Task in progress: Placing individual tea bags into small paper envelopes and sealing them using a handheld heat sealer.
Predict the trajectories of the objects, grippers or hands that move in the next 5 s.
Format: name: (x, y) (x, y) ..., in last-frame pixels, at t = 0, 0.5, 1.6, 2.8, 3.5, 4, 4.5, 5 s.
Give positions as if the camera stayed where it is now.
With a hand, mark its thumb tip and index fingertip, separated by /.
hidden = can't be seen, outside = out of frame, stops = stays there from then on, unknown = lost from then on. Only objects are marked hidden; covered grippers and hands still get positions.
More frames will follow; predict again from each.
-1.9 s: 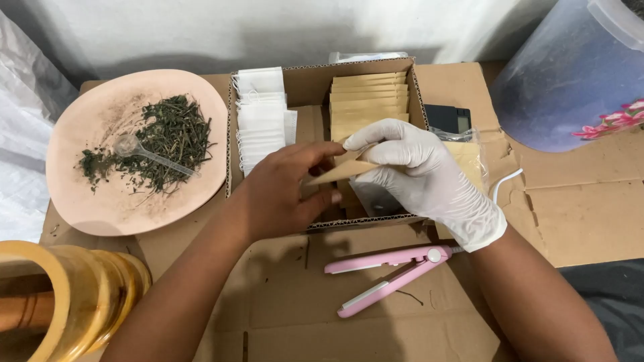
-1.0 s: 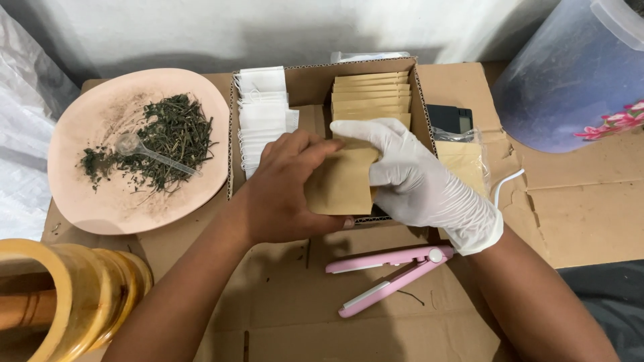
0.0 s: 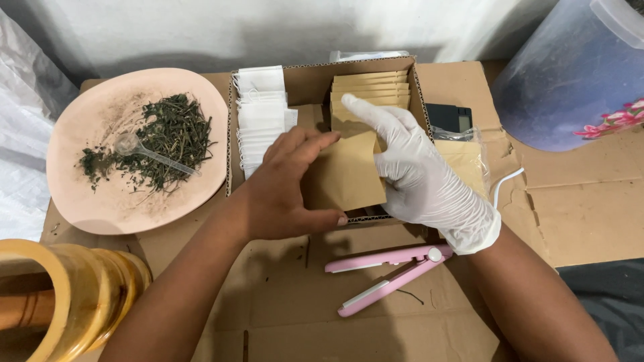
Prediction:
brown paper envelope: (344, 173) (346, 172) (344, 170) (340, 168) (341, 165) (343, 155) (335, 153) (333, 147)
left hand: (336, 222)/(334, 137) (337, 216)/(335, 132) (345, 215)/(337, 134) (349, 202)/(341, 141) (338, 190)/(330, 119) (331, 170)/(342, 153) (309, 152)/(334, 136) (303, 142)/(321, 135)
right hand: (379, 179)/(386, 180) (380, 185)/(398, 182) (374, 182)/(389, 182) (354, 187)/(349, 162) (361, 169)/(362, 169) (355, 176)/(356, 164) (363, 162)/(345, 144) (357, 163)/(351, 109)

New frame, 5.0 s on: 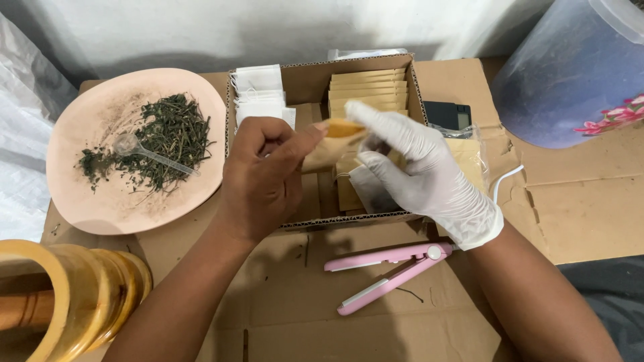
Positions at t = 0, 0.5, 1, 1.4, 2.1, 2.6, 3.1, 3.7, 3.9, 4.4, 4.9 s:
brown paper envelope: (332, 146) (338, 151) (333, 149) (333, 149) (342, 162) (342, 166) (341, 166) (344, 168) (348, 171) stops
filled white tea bag: (372, 190) (372, 190) (373, 193) (372, 185) (374, 189) (376, 190) (362, 187) (376, 163) (383, 131) (399, 115) (389, 113)
left hand: (302, 141)/(320, 134) (306, 145)/(330, 133) (301, 150)/(325, 141) (305, 141)/(313, 129) (317, 151)/(323, 140) (314, 154)/(327, 151) (316, 155)/(327, 153) (319, 154)/(324, 154) (319, 157)/(328, 155) (320, 160)/(338, 162) (323, 164)/(340, 165)
right hand: (357, 162)/(350, 107) (380, 183)/(369, 161) (372, 182)/(374, 179) (380, 164)/(365, 147) (378, 173)/(382, 157) (381, 169)/(386, 167) (383, 152)/(372, 135) (391, 134)/(372, 107) (427, 125)/(407, 108) (415, 126)/(452, 80) (407, 127)/(470, 58)

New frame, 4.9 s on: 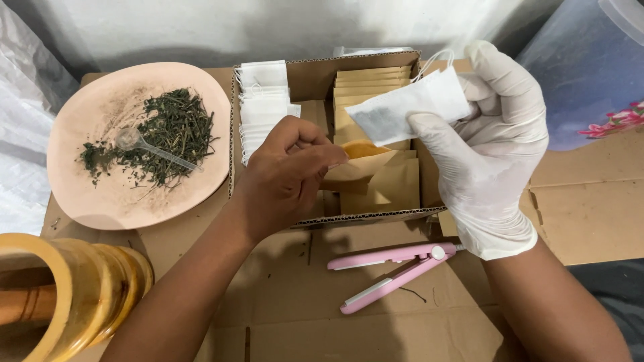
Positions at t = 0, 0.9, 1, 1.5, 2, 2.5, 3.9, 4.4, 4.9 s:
brown paper envelope: (355, 169) (358, 183) (358, 183) (357, 181) (356, 187) (354, 187) (355, 177) stops
filled white tea bag: (408, 108) (389, 134) (387, 135) (389, 132) (382, 149) (371, 157) (364, 153) (361, 160) (363, 158)
left hand: (328, 161)/(346, 162) (335, 163)/(350, 165) (334, 163)/(348, 166) (331, 160)/(339, 166) (332, 160)/(337, 167) (330, 162)/(337, 164) (337, 168)/(348, 138) (337, 168)/(352, 146) (335, 165)/(349, 154)
right hand: (415, 124)/(483, 55) (395, 144)/(424, 76) (389, 149)/(417, 78) (388, 152)/(409, 72) (387, 164)/(388, 83) (372, 191)/(364, 96) (372, 178)/(368, 95) (369, 170)/(363, 102) (373, 171)/(377, 90)

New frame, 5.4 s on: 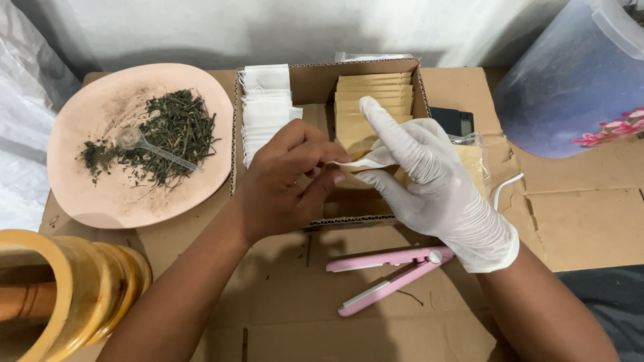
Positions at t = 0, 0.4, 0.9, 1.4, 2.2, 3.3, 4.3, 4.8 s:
brown paper envelope: (352, 182) (349, 186) (344, 173) (344, 177) (350, 171) stops
left hand: (339, 173)/(346, 158) (339, 179)/(341, 174) (334, 157)/(331, 155) (344, 174)/(340, 160) (344, 167)/(341, 149) (341, 163)/(332, 148) (341, 163)/(328, 156) (344, 175)/(315, 178)
right hand: (364, 177)/(362, 108) (359, 182)/(354, 119) (354, 172)/(363, 113) (353, 173)/(356, 116) (360, 177)/(345, 138) (360, 167)/(353, 147) (362, 165)/(352, 147) (359, 170)/(346, 153)

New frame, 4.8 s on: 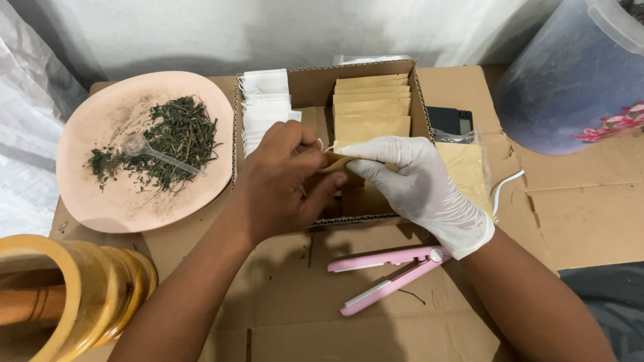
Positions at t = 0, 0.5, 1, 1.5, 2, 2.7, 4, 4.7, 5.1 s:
left hand: (341, 175)/(313, 178) (341, 167)/(316, 153) (342, 165)/(321, 145) (337, 162)/(323, 150) (334, 179)/(328, 164) (345, 167)/(332, 158) (341, 178)/(319, 179) (329, 155)/(312, 160) (334, 158)/(322, 147)
right hand: (356, 170)/(343, 153) (356, 167)/(346, 150) (355, 165)/(342, 148) (357, 163)/(346, 145) (354, 166)/(344, 147) (346, 162)/(345, 148) (341, 174)/(338, 158) (344, 165)/(341, 149) (340, 168)/(344, 157)

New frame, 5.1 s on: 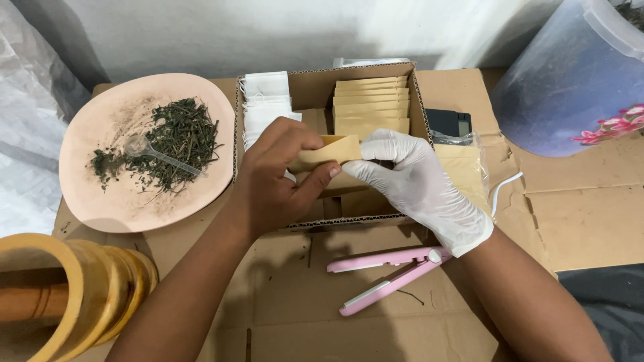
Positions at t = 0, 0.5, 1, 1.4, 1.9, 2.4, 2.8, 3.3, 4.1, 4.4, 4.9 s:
brown paper envelope: (333, 162) (334, 154) (338, 159) (339, 167) (341, 176) (340, 175) (337, 178) (337, 181) (338, 184) (340, 181) (340, 179)
left hand: (334, 158)/(321, 148) (332, 160)/(328, 130) (337, 168)/(326, 144) (333, 161)/(339, 158) (335, 167)/(334, 179) (336, 160)/(335, 168) (338, 165)/(335, 165) (340, 167)/(338, 171) (336, 165)/(329, 177) (336, 160)/(332, 172) (333, 159)/(333, 153)
right hand: (339, 168)/(343, 157) (345, 160)/(350, 145) (332, 160)/(344, 143) (335, 169)/(340, 119) (345, 167)/(348, 161) (345, 165)/(348, 162) (344, 168)/(347, 162) (342, 169)/(342, 163) (349, 163)/(348, 168) (349, 161)/(350, 163) (351, 157)/(353, 156)

